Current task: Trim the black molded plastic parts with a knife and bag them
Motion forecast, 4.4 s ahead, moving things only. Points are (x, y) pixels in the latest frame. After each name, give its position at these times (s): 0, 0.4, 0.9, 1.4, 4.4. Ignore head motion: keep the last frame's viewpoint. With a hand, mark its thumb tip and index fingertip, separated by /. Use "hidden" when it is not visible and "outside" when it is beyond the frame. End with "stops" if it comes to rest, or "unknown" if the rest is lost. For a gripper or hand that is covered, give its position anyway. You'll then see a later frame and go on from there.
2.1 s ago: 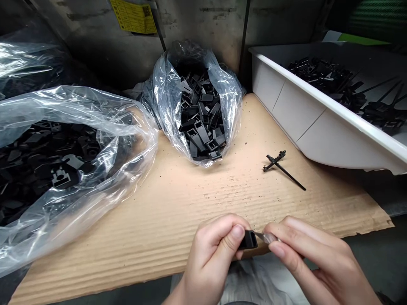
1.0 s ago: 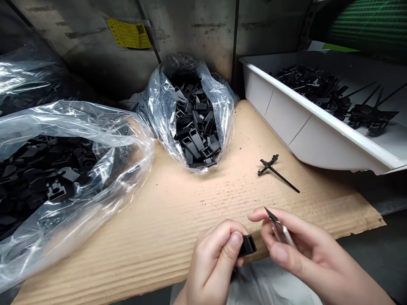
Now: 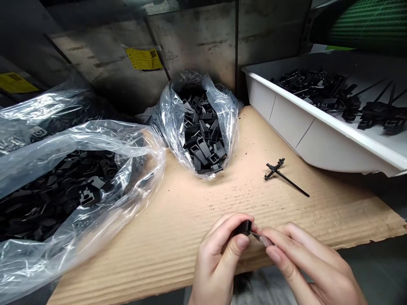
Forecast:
craft knife: (265, 241) (266, 233) (271, 238) (283, 236) outside
black plastic clip body: (243, 229) (247, 230) (252, 234) (255, 253) hidden
left hand: (247, 232)/(256, 222) (249, 235)/(260, 224) (250, 234)/(265, 245) (252, 241)/(265, 263) unknown
right hand: (273, 252)/(253, 232) (275, 243)/(261, 246) (283, 246)/(270, 253) (287, 245)/(271, 240) outside

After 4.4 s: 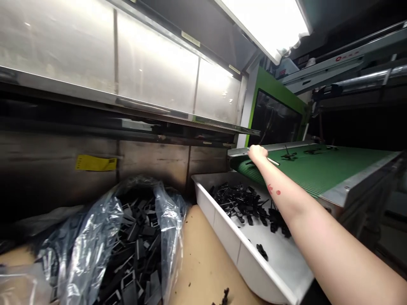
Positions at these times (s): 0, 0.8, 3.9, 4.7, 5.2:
craft knife: (270, 160) outside outside outside hidden
right hand: (246, 153)/(249, 150) outside outside outside unknown

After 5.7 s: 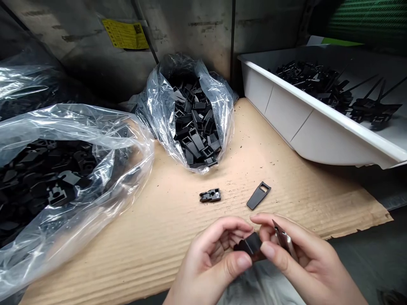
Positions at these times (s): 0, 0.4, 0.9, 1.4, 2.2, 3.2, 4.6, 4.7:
craft knife: (284, 239) (272, 248) (287, 240) (276, 247) (286, 258) (274, 258) (277, 256) (276, 251)
black plastic clip body: (249, 246) (251, 240) (254, 246) (259, 247) (254, 241) (258, 252) (257, 253) (260, 262)
left hand: (255, 253)/(254, 232) (260, 251)/(265, 239) (262, 258)/(268, 245) (254, 254)/(271, 238) (253, 262)/(257, 249) (255, 252)/(273, 248) (262, 260)/(273, 266) (268, 270)/(278, 272)
right hand: (259, 246)/(250, 224) (278, 252)/(261, 249) (288, 249)/(277, 247) (277, 244)/(269, 260) (290, 255)/(271, 239) (279, 260)/(272, 281) (278, 259)/(267, 250) (279, 255)/(269, 242)

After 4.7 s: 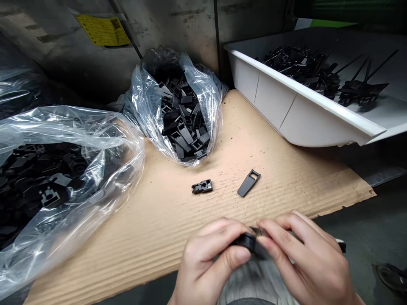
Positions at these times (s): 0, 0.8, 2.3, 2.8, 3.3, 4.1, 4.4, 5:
craft knife: (263, 232) (294, 262) hidden hidden (263, 232) (262, 226) (257, 227) (278, 226)
black plastic clip body: (245, 242) (249, 237) (165, 216) hidden hidden hidden hidden hidden
black plastic clip body: (202, 186) (202, 186) (202, 186) (207, 187) (237, 217) (244, 226) (245, 226) (243, 218)
left hand: (253, 248)/(262, 249) (246, 241)/(259, 232) (168, 217)/(168, 201) (207, 197)/(211, 192) (238, 229)/(247, 218) (240, 236)/(255, 225) (240, 236)/(252, 226) (240, 230)/(250, 213)
right hand: (266, 235)/(256, 224) (260, 242)/(258, 251) unknown

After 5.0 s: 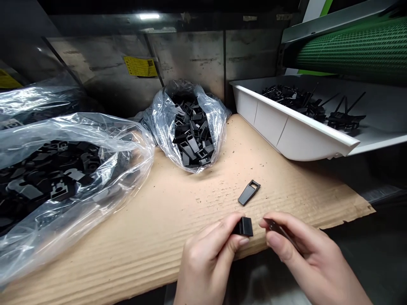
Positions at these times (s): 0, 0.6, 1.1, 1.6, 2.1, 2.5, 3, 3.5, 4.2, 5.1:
craft knife: (279, 230) (293, 255) (263, 235) (255, 231) (256, 237) (254, 243) (275, 232) (256, 235) (271, 240) (264, 243)
black plastic clip body: (244, 227) (242, 235) (234, 230) (236, 231) (238, 235) (240, 239) (237, 232) (239, 234) (241, 240) (250, 246)
left hand: (240, 236)/(250, 217) (242, 240)/(247, 224) (238, 234)/(244, 225) (237, 235)/(249, 232) (237, 238)/(253, 235) (241, 240)/(256, 242) (239, 238)/(249, 232) (240, 240)/(250, 237) (234, 243)/(254, 245) (233, 246)/(259, 244)
right hand: (266, 235)/(258, 233) (279, 237)/(266, 228) (272, 245)/(259, 236) (264, 240)/(246, 233) (260, 246)/(246, 252) (253, 245)/(256, 273) (280, 252)/(260, 229) (263, 246)/(252, 247) (276, 238)/(270, 260) (268, 243)/(268, 266)

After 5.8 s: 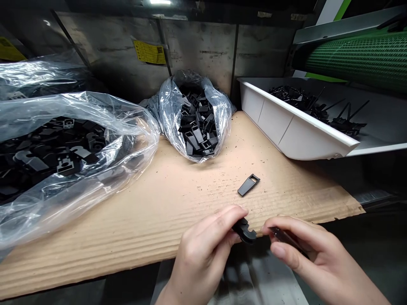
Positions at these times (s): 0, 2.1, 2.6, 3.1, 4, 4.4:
craft knife: (283, 237) hidden hidden (286, 222) (282, 224) (267, 223)
flat black lever with square hole: (249, 185) (200, 213) (228, 214) (234, 213) (247, 220) (247, 221)
left hand: (232, 230)/(251, 217) (211, 205)/(213, 194) (241, 220)/(230, 194) (231, 221)/(243, 201) (239, 224)/(250, 215) (240, 227)/(251, 225)

